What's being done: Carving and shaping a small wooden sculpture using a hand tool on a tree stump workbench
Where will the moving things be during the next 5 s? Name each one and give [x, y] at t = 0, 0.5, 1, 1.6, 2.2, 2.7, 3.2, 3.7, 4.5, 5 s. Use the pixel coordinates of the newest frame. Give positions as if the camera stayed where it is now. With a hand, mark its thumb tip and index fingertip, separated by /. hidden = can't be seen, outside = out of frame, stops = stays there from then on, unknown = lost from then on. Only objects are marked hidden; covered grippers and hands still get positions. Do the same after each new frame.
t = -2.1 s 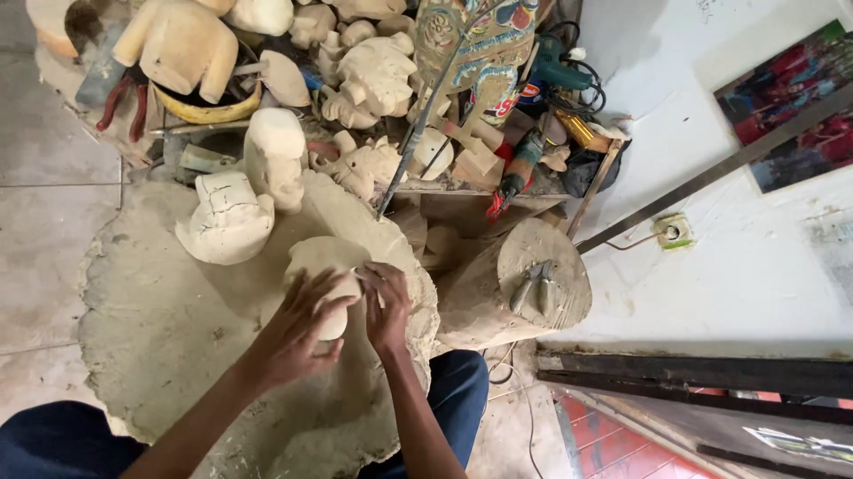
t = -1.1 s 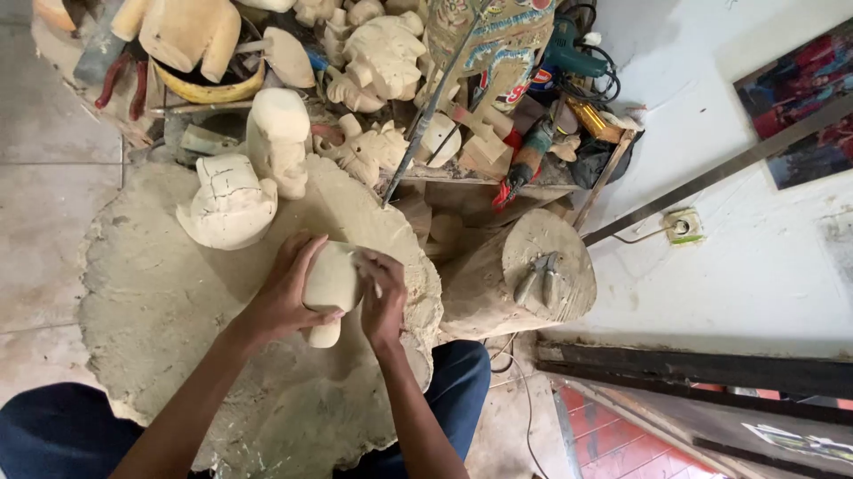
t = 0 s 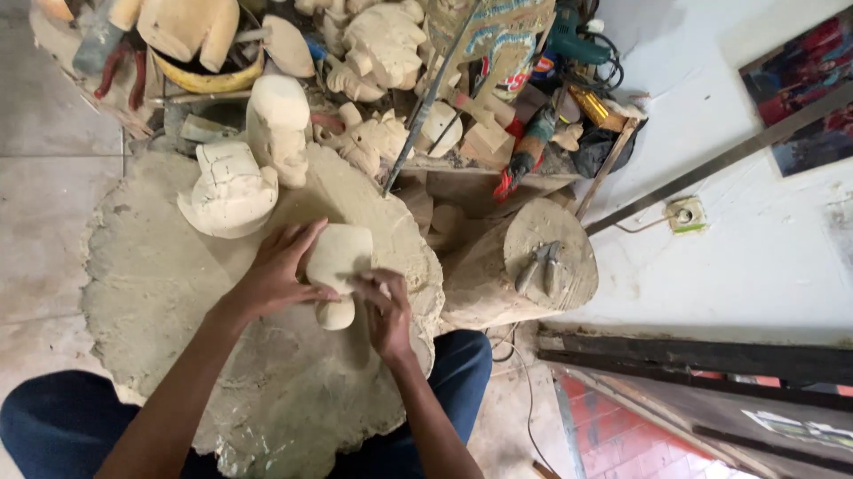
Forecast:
small folded piece of sandpaper: [357, 279] [354, 265] [359, 254] [366, 254] [359, 249] [373, 242] [379, 232] [375, 236] [364, 246] [371, 250]
right hand: [362, 290]/[350, 280] [357, 276]/[345, 265] [361, 266]/[353, 254] [368, 258]/[362, 253] [365, 258]/[354, 248] [378, 254]/[376, 244] [382, 238]/[376, 230] [377, 248]/[367, 239] [368, 258]/[360, 253] [377, 263]/[369, 254]

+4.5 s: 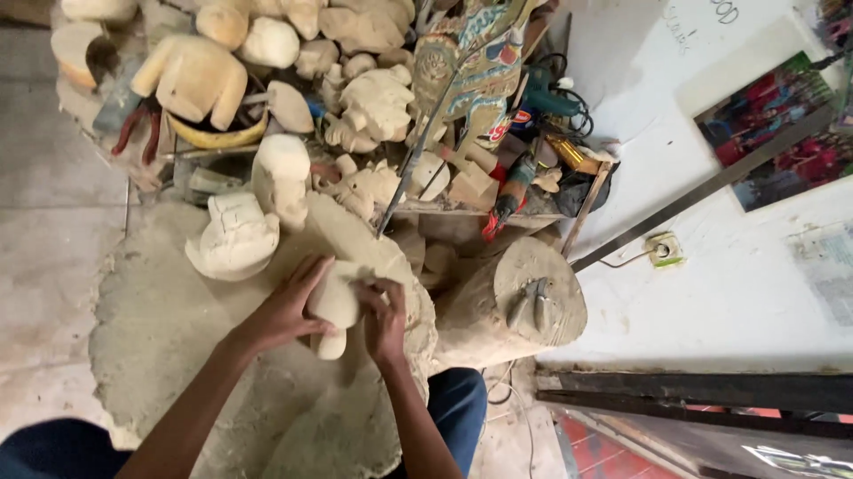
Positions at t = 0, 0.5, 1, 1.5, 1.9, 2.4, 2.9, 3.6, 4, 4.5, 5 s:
small folded piece of sandpaper: [360, 285] [367, 288] [373, 284] [362, 278] [354, 284] [355, 294] [352, 285] [366, 296] [363, 286] [352, 271] [360, 263]
left hand: [342, 334]/[336, 253] [327, 342]/[318, 255] [340, 325]/[332, 264] [346, 321]/[347, 254] [350, 312]/[347, 250] stops
right hand: [364, 296]/[356, 292] [372, 301]/[364, 292] [382, 296]/[373, 284] [369, 291]/[360, 278] [363, 294]/[351, 284] [363, 299]/[352, 292] [364, 289]/[351, 282] [371, 305]/[361, 300] [366, 294]/[358, 286] [362, 282]/[352, 271] [364, 269]/[355, 262]

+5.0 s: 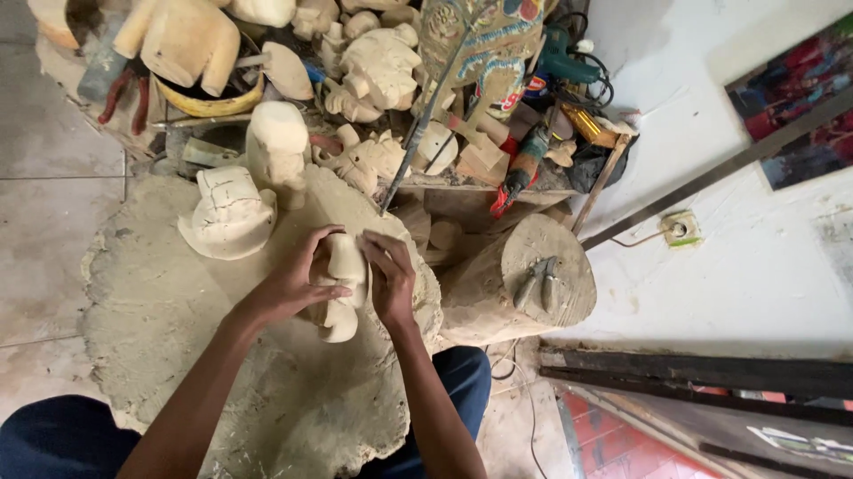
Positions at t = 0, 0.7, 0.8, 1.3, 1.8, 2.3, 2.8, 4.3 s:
small folded piece of sandpaper: [363, 242] [365, 255] [358, 262] [354, 264] [359, 271] [356, 272] stops
right hand: [367, 249]/[357, 242] [371, 267]/[364, 256] [368, 269]/[355, 263] [366, 269]/[354, 265] [370, 278]/[359, 272] [365, 279]/[354, 273] stops

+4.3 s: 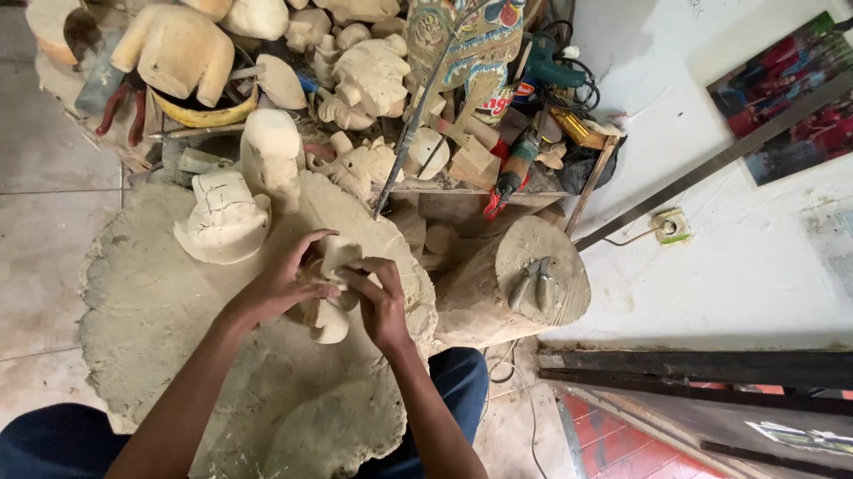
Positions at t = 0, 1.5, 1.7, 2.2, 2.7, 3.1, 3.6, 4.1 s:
small folded piece of sandpaper: [344, 273] [348, 274] [353, 277] [381, 268] [387, 271] [360, 262] [350, 270] [352, 274]
left hand: [341, 294]/[334, 234] [333, 314]/[337, 249] [334, 317]/[336, 252] [343, 316]/[337, 242] [336, 305]/[328, 254] [342, 294]/[321, 246] [332, 288]/[329, 253] [338, 292]/[335, 256]
right hand: [352, 280]/[341, 275] [355, 284]/[349, 276] [356, 286]/[348, 279] [383, 276]/[378, 269] [390, 277]/[385, 267] [366, 268]/[358, 261] [356, 275]/[345, 272] [355, 277]/[345, 279]

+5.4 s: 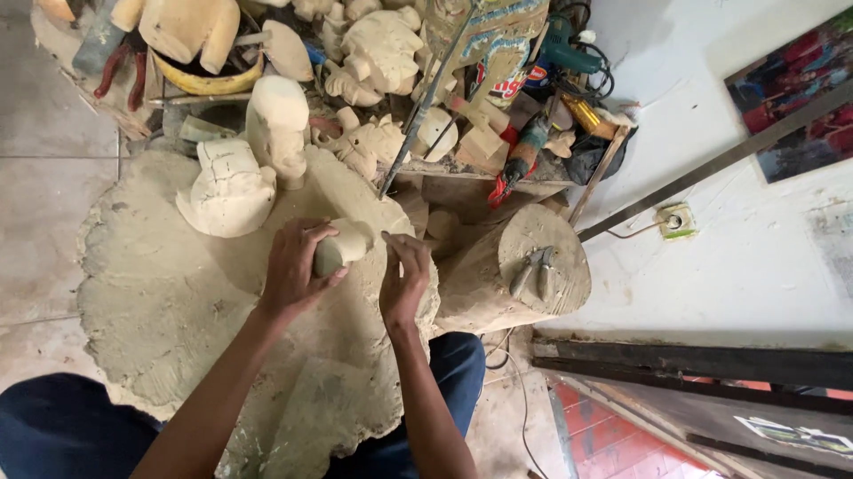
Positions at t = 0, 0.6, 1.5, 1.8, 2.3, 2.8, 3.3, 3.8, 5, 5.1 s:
small folded piece of sandpaper: [386, 237] [357, 235] [360, 241] [359, 239] [382, 236] [390, 244] [358, 247] [379, 237] [375, 242] [369, 239]
left hand: [349, 273]/[337, 230] [348, 273]/[324, 229] [348, 272]/[324, 226] [347, 272]/[323, 226] [347, 282]/[322, 223] [328, 279]/[299, 223] [342, 265]/[324, 200] [346, 266]/[338, 199] [351, 279]/[344, 201] [352, 283]/[347, 210]
right hand: [390, 244]/[384, 236] [364, 242]/[354, 235] [360, 246]/[356, 245] [362, 246]/[356, 245] [389, 242]/[379, 237] [397, 253]/[386, 246] [365, 258]/[357, 252] [386, 241]/[376, 237] [381, 251]/[370, 244] [371, 250]/[362, 244]

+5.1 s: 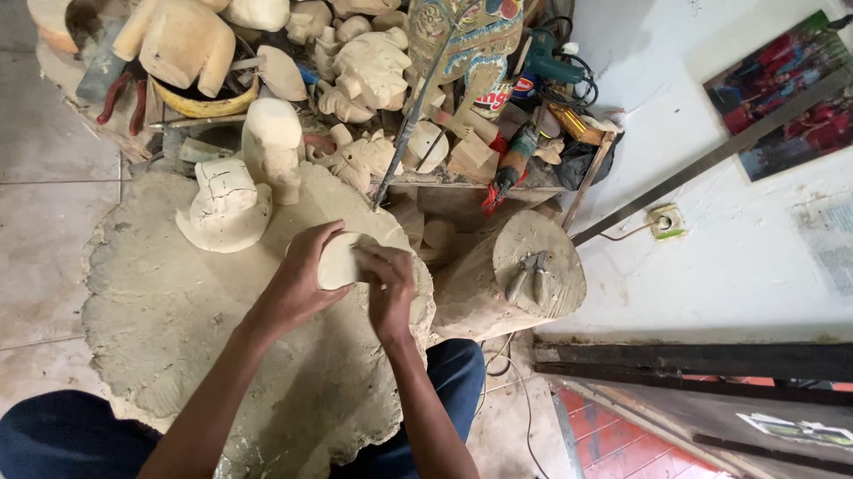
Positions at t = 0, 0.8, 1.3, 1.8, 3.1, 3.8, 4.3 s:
small folded piece of sandpaper: [361, 250] [355, 258] [371, 265] [368, 264] [374, 253] [367, 247] [347, 241]
left hand: [346, 293]/[339, 222] [353, 301]/[351, 239] [344, 296]/[336, 232] [340, 293]/[324, 227] [346, 291]/[342, 226] [342, 289]/[346, 228] [347, 282]/[341, 217]
right hand: [364, 260]/[355, 255] [352, 270]/[343, 270] [376, 272]/[365, 270] [373, 274]/[363, 272] [378, 262]/[371, 256] [373, 256]/[362, 255] [354, 252]/[344, 244]

